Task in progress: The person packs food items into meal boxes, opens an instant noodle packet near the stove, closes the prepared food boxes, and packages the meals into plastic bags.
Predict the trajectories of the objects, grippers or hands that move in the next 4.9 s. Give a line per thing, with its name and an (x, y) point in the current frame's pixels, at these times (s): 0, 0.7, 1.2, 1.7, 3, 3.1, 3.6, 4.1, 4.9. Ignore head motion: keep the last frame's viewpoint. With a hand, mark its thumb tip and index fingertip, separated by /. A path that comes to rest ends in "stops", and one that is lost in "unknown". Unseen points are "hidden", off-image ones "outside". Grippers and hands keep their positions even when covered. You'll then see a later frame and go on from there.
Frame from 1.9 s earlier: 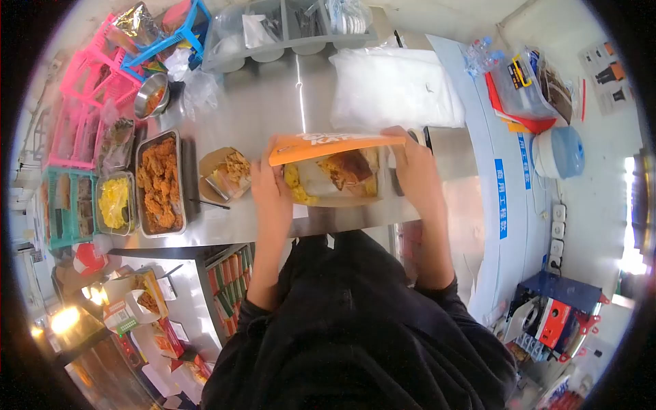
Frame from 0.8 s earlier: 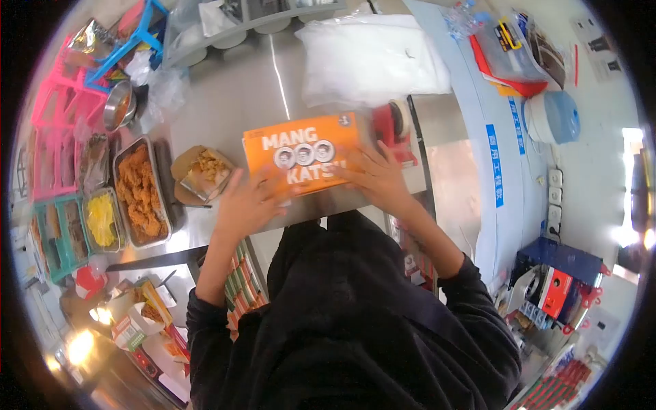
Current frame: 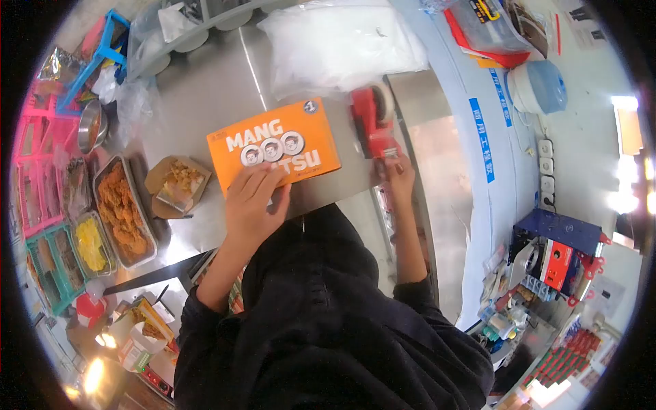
orange Mang Katsu meal box: (274, 148) (264, 150) (254, 156) stops
brown paper food box: (177, 187) (177, 187) (175, 185) (169, 188) (194, 206) (195, 206) (199, 213) (186, 216) (186, 220)
left hand: (286, 183)/(285, 170) (282, 190)/(294, 168) (163, 212)/(151, 195) (150, 210)/(147, 193) (191, 219)/(191, 206) (192, 219)/(192, 207) (198, 202)/(204, 195) (184, 200)/(189, 193) (191, 209)/(197, 196)
right hand: (386, 161)/(387, 161) (312, 180)/(320, 168) (172, 173)/(186, 163) (179, 224)/(173, 204) (184, 213)/(188, 212) (183, 213)/(188, 212) (182, 215)/(185, 203) (186, 213)/(187, 205) (185, 215)/(187, 211)

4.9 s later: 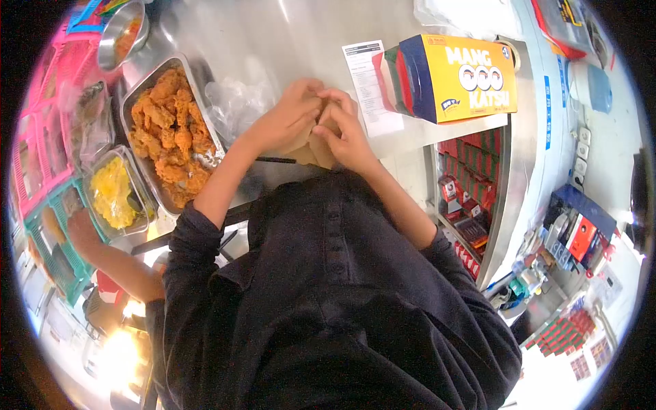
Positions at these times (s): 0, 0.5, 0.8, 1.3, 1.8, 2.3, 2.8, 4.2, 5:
orange Mang Katsu meal box: (464, 79) (464, 79) (464, 79) (462, 78) (405, 36) (382, 37) stops
brown paper food box: (313, 138) (311, 138) (322, 122) (292, 101) stops
stack of red meal boxes: (390, 81) (390, 81) (390, 81) (380, 63) (372, 48) (368, 63) stops
large clear plastic bag: hidden hidden hidden hidden hidden outside outside (566, 41) (538, 126)
left hand: (321, 124)/(328, 107) (318, 124)/(322, 108) (328, 123)/(311, 94) (364, 148)/(343, 99) (374, 74)/(345, 75) (486, 47)/(478, 29) (480, 12)/(476, 1) (484, 17)/(472, 1) (503, 123)/(494, 107)
right hand: (317, 130)/(324, 126) (318, 128)/(325, 123) (334, 136)/(353, 110) (495, 104)/(477, 90) (470, 56)/(453, 40) (497, 10)/(494, 4) (485, 3)/outside (590, 64)/(586, 55) (588, 73)/(565, 58)

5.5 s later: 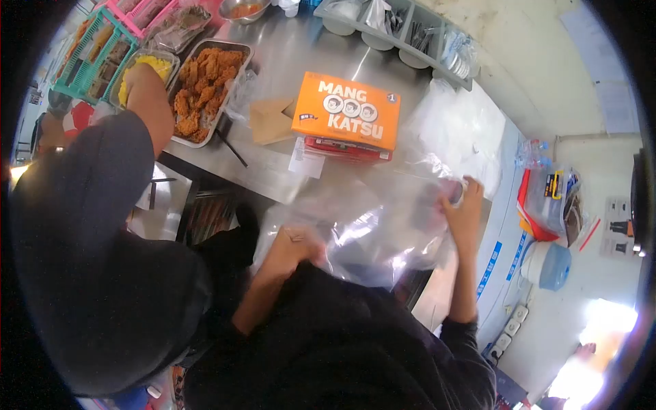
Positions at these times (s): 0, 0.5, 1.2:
left hand: (323, 241)/(330, 240) (262, 223)/(261, 230) (326, 220)/(320, 201)
right hand: (452, 194)/(465, 181) (467, 213)/(455, 211) (370, 226)/(371, 211)

